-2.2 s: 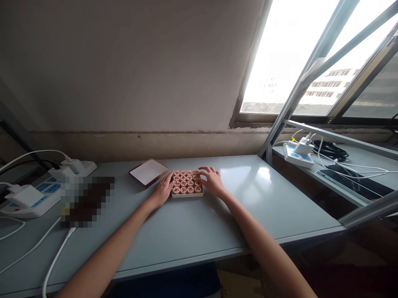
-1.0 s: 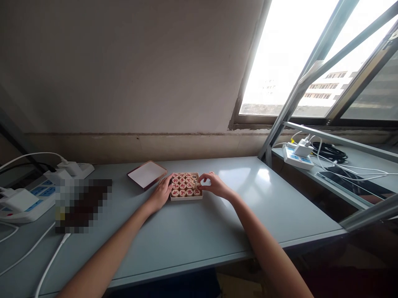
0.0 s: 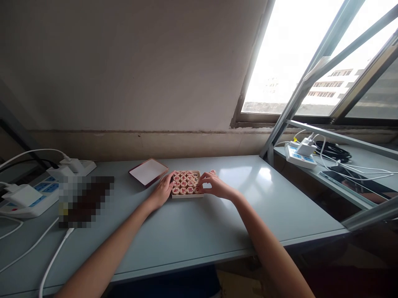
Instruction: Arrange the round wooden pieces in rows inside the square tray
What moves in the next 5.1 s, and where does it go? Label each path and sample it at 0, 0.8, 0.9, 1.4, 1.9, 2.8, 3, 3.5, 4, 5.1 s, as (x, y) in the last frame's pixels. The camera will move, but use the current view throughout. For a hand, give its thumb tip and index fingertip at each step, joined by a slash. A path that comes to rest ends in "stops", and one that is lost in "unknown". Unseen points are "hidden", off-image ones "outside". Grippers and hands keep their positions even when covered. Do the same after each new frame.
round wooden piece with red character: (227, 183) (241, 178) stops
round wooden piece with red character: (199, 188) (220, 187) (242, 183) stops
round wooden piece with red character: (190, 173) (190, 173) (190, 173) (190, 173) (190, 173) (233, 171) stops
round wooden piece with red character: (190, 178) (190, 178) (190, 178) (190, 178) (190, 178) (190, 178) (190, 178) (194, 175) hidden (235, 176)
right hand: (198, 191)/(197, 189) (219, 179)/(221, 178) (214, 175)/(216, 168) (230, 175)/(222, 167) (197, 176)/(187, 170) (233, 169)/(233, 168) (211, 170)/(208, 164) (194, 177)/(192, 174) (212, 173)/(206, 168) (195, 189)/(189, 185)

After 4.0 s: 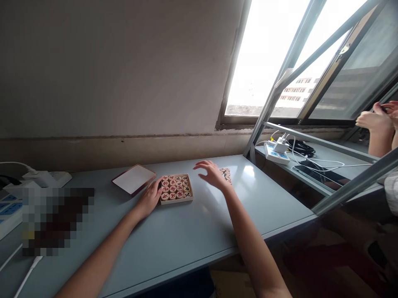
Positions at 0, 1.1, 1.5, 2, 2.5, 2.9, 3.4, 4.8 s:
round wooden piece with red character: (180, 195) (180, 191) (192, 180) (218, 175) hidden hidden hidden hidden
round wooden piece with red character: (172, 179) (172, 179) (172, 179) (172, 179) (172, 179) (172, 179) (175, 175) (221, 170)
right hand: (200, 175)/(194, 171) (184, 193)/(179, 189) (190, 184)/(189, 184) (216, 179)/(212, 172) (219, 172)/(213, 164) (187, 178)/(182, 176) (174, 177)/(174, 174) (175, 184)/(171, 181)

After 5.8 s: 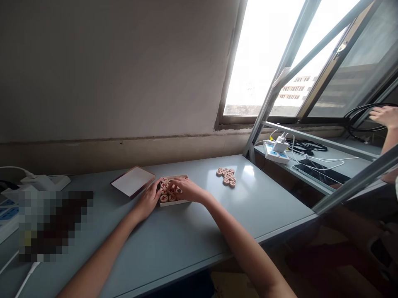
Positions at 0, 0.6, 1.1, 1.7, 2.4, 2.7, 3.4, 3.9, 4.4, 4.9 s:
round wooden piece with red character: (172, 185) (216, 174) hidden hidden hidden hidden hidden hidden hidden hidden
round wooden piece with red character: (172, 198) (172, 198) (172, 194) (220, 183) hidden hidden hidden hidden hidden hidden
round wooden piece with red character: (164, 180) (164, 180) (164, 180) (164, 180) (164, 180) (164, 180) (171, 176) (216, 172) (219, 171) hidden
round wooden piece with red character: (164, 186) (164, 186) (164, 186) (164, 186) (164, 186) (164, 186) (164, 186) (164, 186) (164, 184) (219, 172)
right hand: (175, 193)/(169, 189) (215, 176)/(214, 172) (172, 197)/(170, 195) (218, 173)/(214, 168) (210, 172)/(209, 167) (219, 172)/(215, 165) (171, 176)/(173, 174) (216, 169)/(215, 166) (171, 188)/(161, 182) (193, 174)/(194, 173)

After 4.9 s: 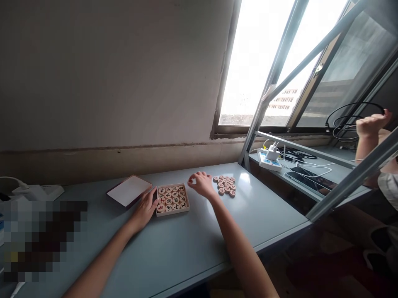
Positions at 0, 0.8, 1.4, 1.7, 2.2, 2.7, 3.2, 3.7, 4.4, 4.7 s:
round wooden piece with red character: (161, 201) (162, 200) (193, 178) (209, 187) (215, 186) (215, 186) hidden hidden hidden hidden
round wooden piece with red character: (160, 208) (160, 208) (160, 208) (160, 208) (161, 207) (163, 205) (213, 192) hidden hidden hidden
right hand: (190, 182)/(191, 181) (164, 204)/(155, 200) (192, 179)/(190, 178) (212, 186)/(209, 187) (167, 206)/(159, 204) (164, 208)/(161, 205) (212, 191)/(213, 189) (208, 182)/(206, 173) (180, 188)/(179, 185) (181, 187)/(182, 185)

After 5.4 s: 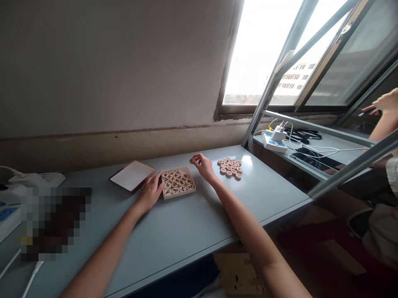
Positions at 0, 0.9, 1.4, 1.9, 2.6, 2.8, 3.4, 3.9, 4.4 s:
round wooden piece with black character: (193, 161) (213, 162) (215, 160) (215, 160) (215, 160) (215, 160) (215, 160) hidden hidden
round wooden piece with black character: (187, 176) (187, 176) (189, 175) (188, 172) (198, 166) (201, 166) (198, 171) (211, 166) hidden
right hand: (193, 161)/(193, 160) (216, 168)/(210, 169) (189, 174)/(186, 174) (185, 176)/(183, 173) (196, 167)/(194, 164) (198, 169)/(197, 167) (196, 169)/(196, 168) (208, 166)/(206, 166) (197, 168)/(196, 166)

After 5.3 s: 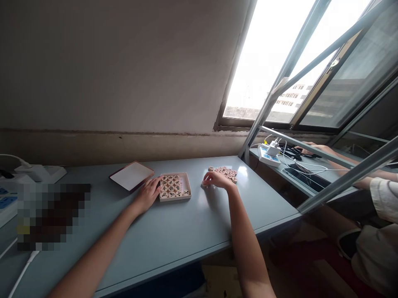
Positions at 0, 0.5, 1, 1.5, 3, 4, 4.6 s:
round wooden piece with black character: (205, 185) (212, 180) hidden hidden hidden hidden hidden
round wooden piece with black character: (186, 193) (186, 193) (186, 193) (186, 193) (219, 184) hidden hidden
round wooden piece with black character: (176, 177) (176, 177) (176, 177) (176, 177) (176, 177) (184, 167) hidden
right hand: (203, 180)/(204, 180) (210, 180)/(211, 177) (208, 172)/(208, 167) (191, 180)/(189, 176) (219, 182)/(219, 182) (187, 171)/(187, 169) (193, 173)/(189, 170)

